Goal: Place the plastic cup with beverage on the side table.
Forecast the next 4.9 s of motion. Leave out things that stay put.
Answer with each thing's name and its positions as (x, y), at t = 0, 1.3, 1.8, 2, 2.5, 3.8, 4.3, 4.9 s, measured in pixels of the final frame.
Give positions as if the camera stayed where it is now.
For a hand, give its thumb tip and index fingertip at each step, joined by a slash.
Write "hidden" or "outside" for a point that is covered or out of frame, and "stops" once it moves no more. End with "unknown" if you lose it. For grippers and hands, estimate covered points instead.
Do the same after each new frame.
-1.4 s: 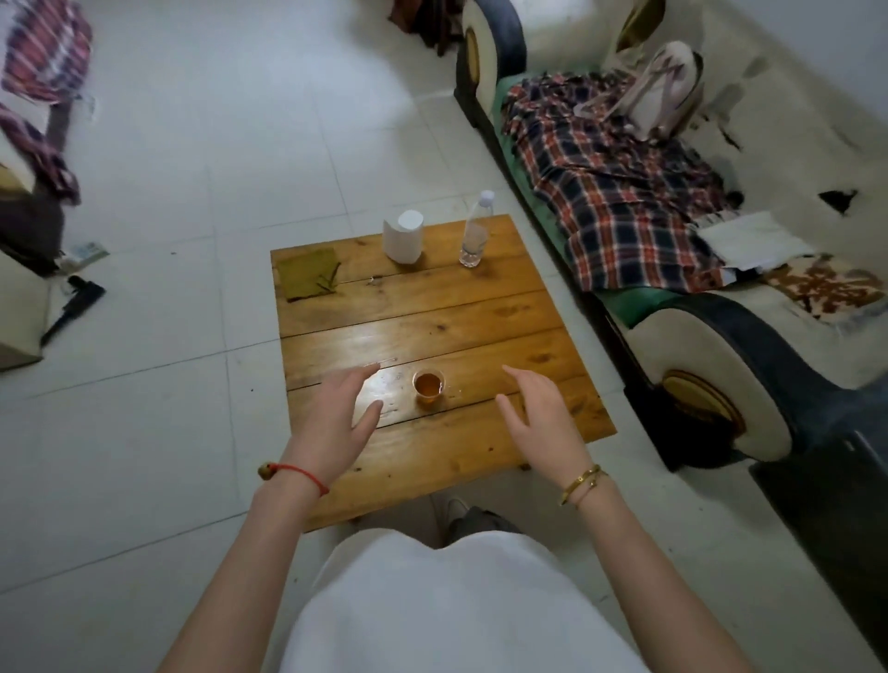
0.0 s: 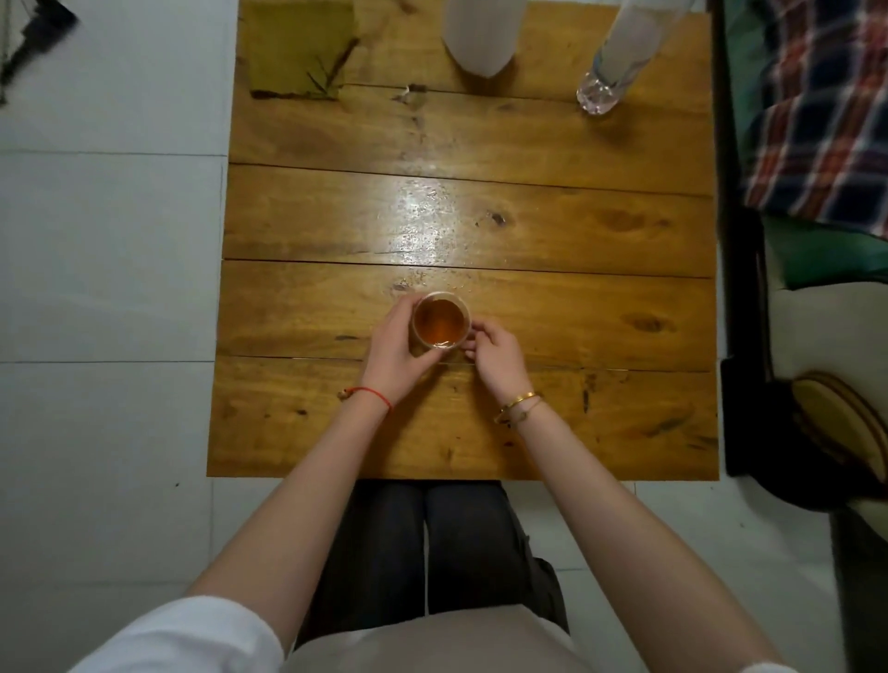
clear plastic cup with amber drink: (441, 322) (66, 586) outside outside outside outside outside outside
left hand: (453, 347)/(432, 301) outside outside outside outside outside outside outside
right hand: (480, 337)/(463, 327) (233, 535)/(173, 558) outside outside outside outside outside outside

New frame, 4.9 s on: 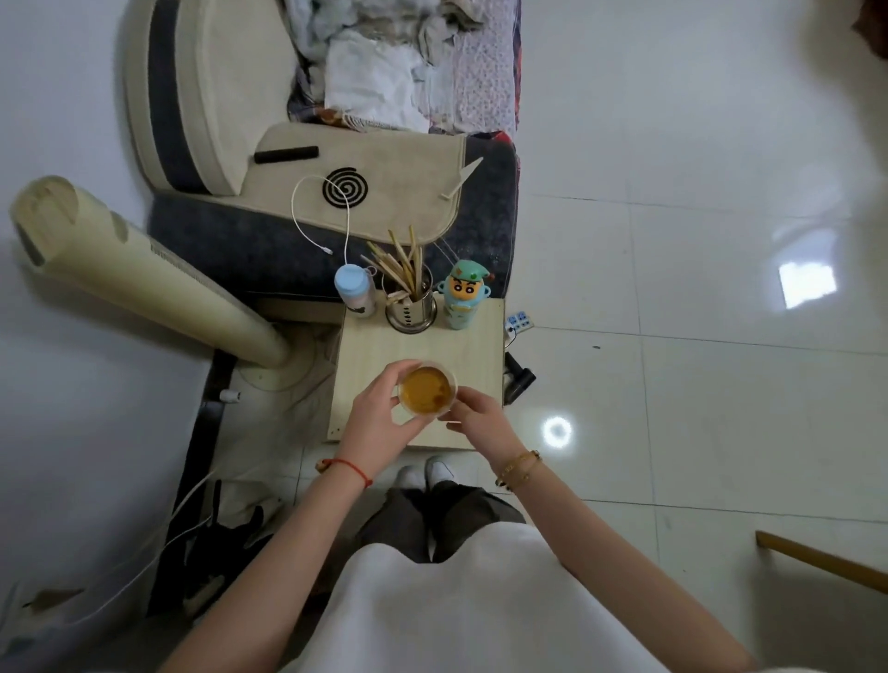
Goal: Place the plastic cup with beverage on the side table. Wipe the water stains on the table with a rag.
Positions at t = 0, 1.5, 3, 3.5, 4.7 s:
left hand: (439, 414)/(424, 364) (422, 409)/(409, 369) (588, 474)/(614, 439) outside outside
right hand: (449, 399)/(435, 397) (437, 402)/(436, 389) (701, 610)/(738, 592) outside unknown

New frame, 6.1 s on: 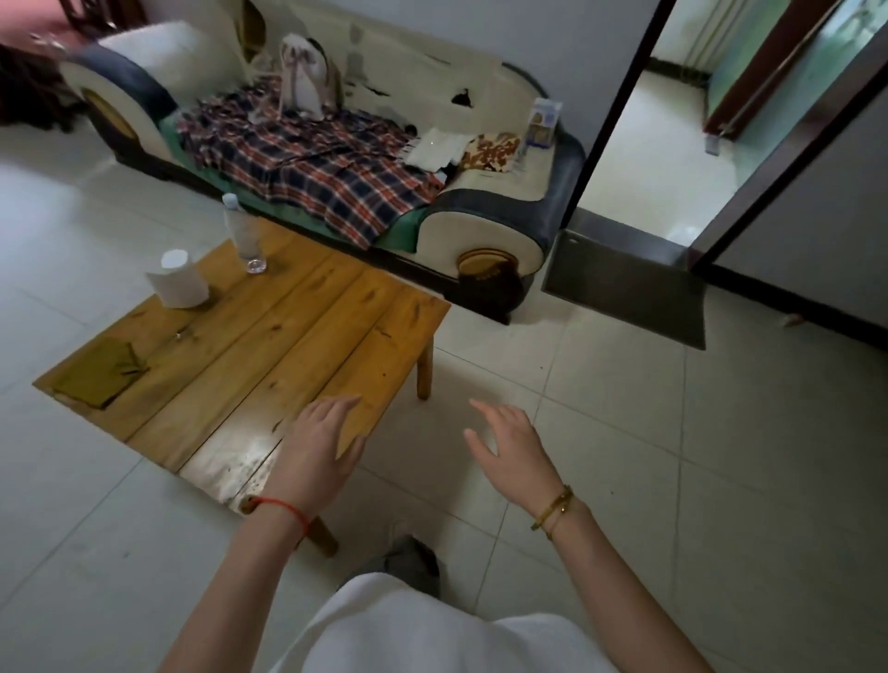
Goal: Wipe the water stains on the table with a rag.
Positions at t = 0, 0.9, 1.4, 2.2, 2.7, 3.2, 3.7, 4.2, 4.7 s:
olive-green rag: (100, 372) (100, 372) (100, 372) (100, 372) (100, 372) (98, 370) (155, 363) (257, 341) (356, 288)
left hand: (364, 437)/(359, 400) (257, 334)/(234, 320) (217, 332)/(195, 331) (83, 385)/(75, 391) (92, 393)/(85, 405) (92, 393)/(88, 396) (141, 382)/(130, 390) (238, 358)/(230, 355) (311, 368)/(294, 366)
right hand: (468, 426)/(472, 395) (328, 281)/(319, 271) (290, 275)/(280, 274) (134, 324)/(138, 325) (106, 345)/(102, 339) (104, 347)/(103, 341) (153, 341)/(155, 355) (265, 320)/(261, 336) (359, 284)/(354, 283)

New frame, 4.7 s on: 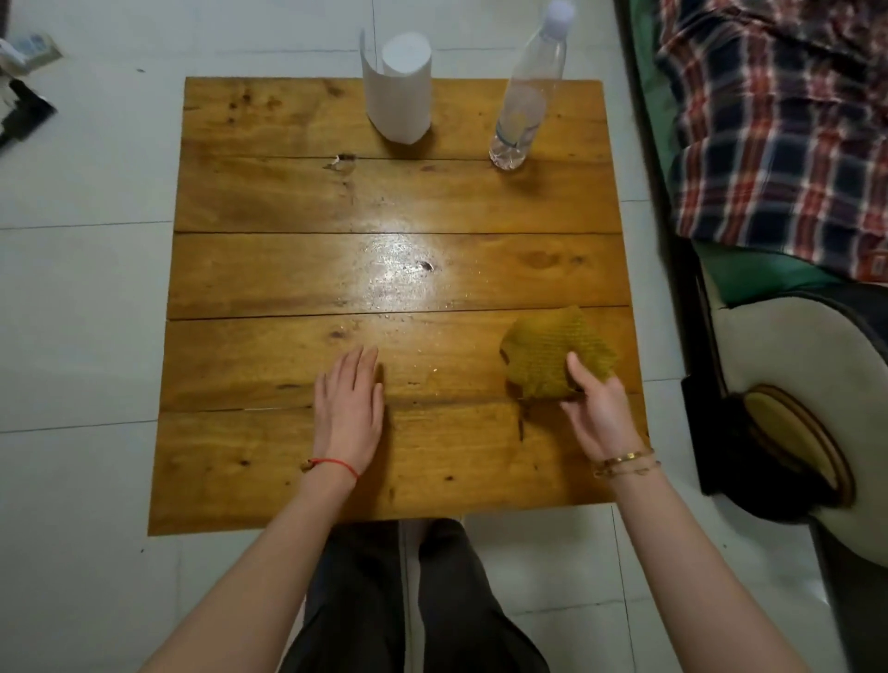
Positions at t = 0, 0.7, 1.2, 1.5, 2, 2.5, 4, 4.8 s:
olive-green rag: (555, 354) (502, 414) (499, 424) (491, 421) (436, 372) (407, 339) (464, 347) (508, 418)
left hand: (375, 384)/(370, 352) (382, 429)/(373, 386) (378, 407)/(367, 364) (357, 389)/(348, 350) (331, 352)/(322, 314) (325, 352)/(321, 312) (327, 355)/(324, 315) (342, 379)/(333, 339)
right hand: (565, 356)/(563, 344) (502, 458)/(485, 412) (465, 433)/(478, 392) (451, 429)/(469, 387) (400, 391)/(411, 349) (371, 357)/(381, 317) (431, 355)/(444, 319) (473, 420)/(489, 383)

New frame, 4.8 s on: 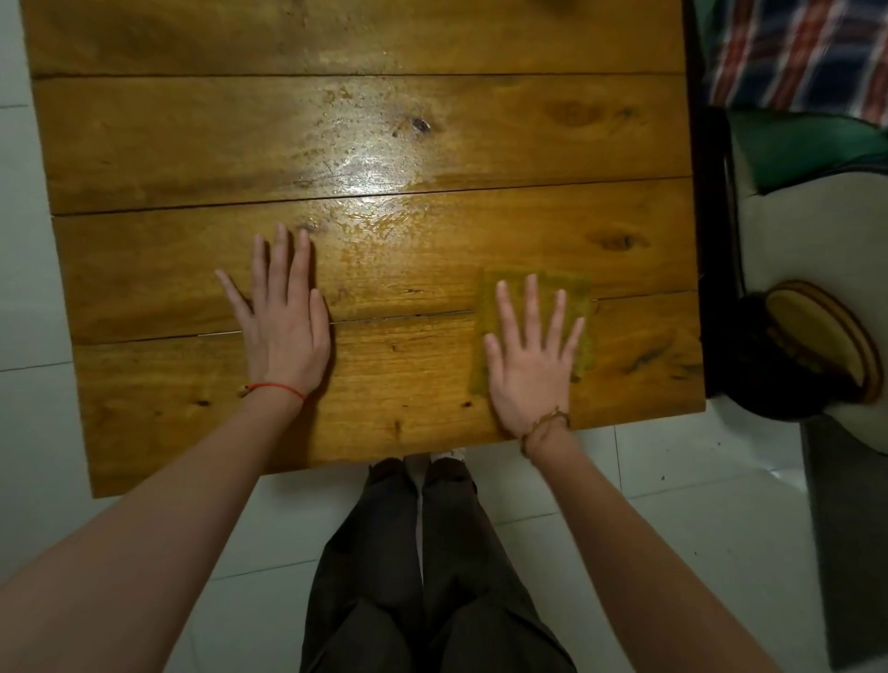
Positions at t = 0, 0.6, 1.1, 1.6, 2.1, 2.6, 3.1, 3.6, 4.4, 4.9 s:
olive-green rag: (534, 329) (479, 251) (415, 194) (359, 125) (440, 137) (510, 220) (426, 330) (504, 221) (357, 77) (399, 283)
left hand: (315, 288)/(296, 234) (293, 217)/(273, 156) (288, 216)/(270, 156) (287, 216)/(270, 160) (284, 215)/(269, 158) (275, 207)/(255, 151) (278, 301)/(257, 248) (282, 246)/(265, 189) (275, 201)/(255, 142) (277, 195)/(257, 140)
right hand: (492, 333)/(509, 286) (439, 262)/(447, 212) (374, 212)/(378, 158) (310, 141)/(314, 84) (390, 121)/(417, 76) (469, 211)/(494, 169) (385, 348)/(389, 296) (453, 212)/(481, 166) (304, 88)/(313, 29) (351, 301)/(358, 246)

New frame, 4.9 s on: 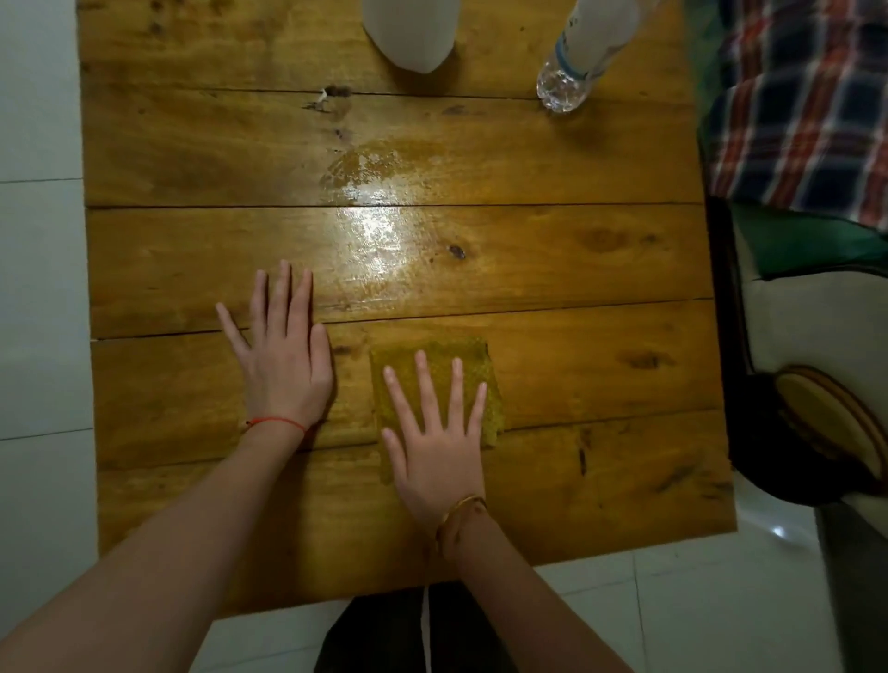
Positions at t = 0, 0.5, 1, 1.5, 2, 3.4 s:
olive-green rag: (434, 402) (441, 436) (443, 438) (454, 438) (344, 311) (160, 44)
left hand: (320, 322)/(303, 269) (396, 445)/(371, 444) (411, 447)/(399, 457) (399, 458)/(381, 462) (282, 343)/(254, 307) (98, 70)/(80, 26)
right hand: (388, 426)/(397, 370) (498, 396)/(510, 383) (477, 385)/(487, 380) (504, 366)/(514, 355) (401, 287)/(386, 259) (225, 46)/(233, 2)

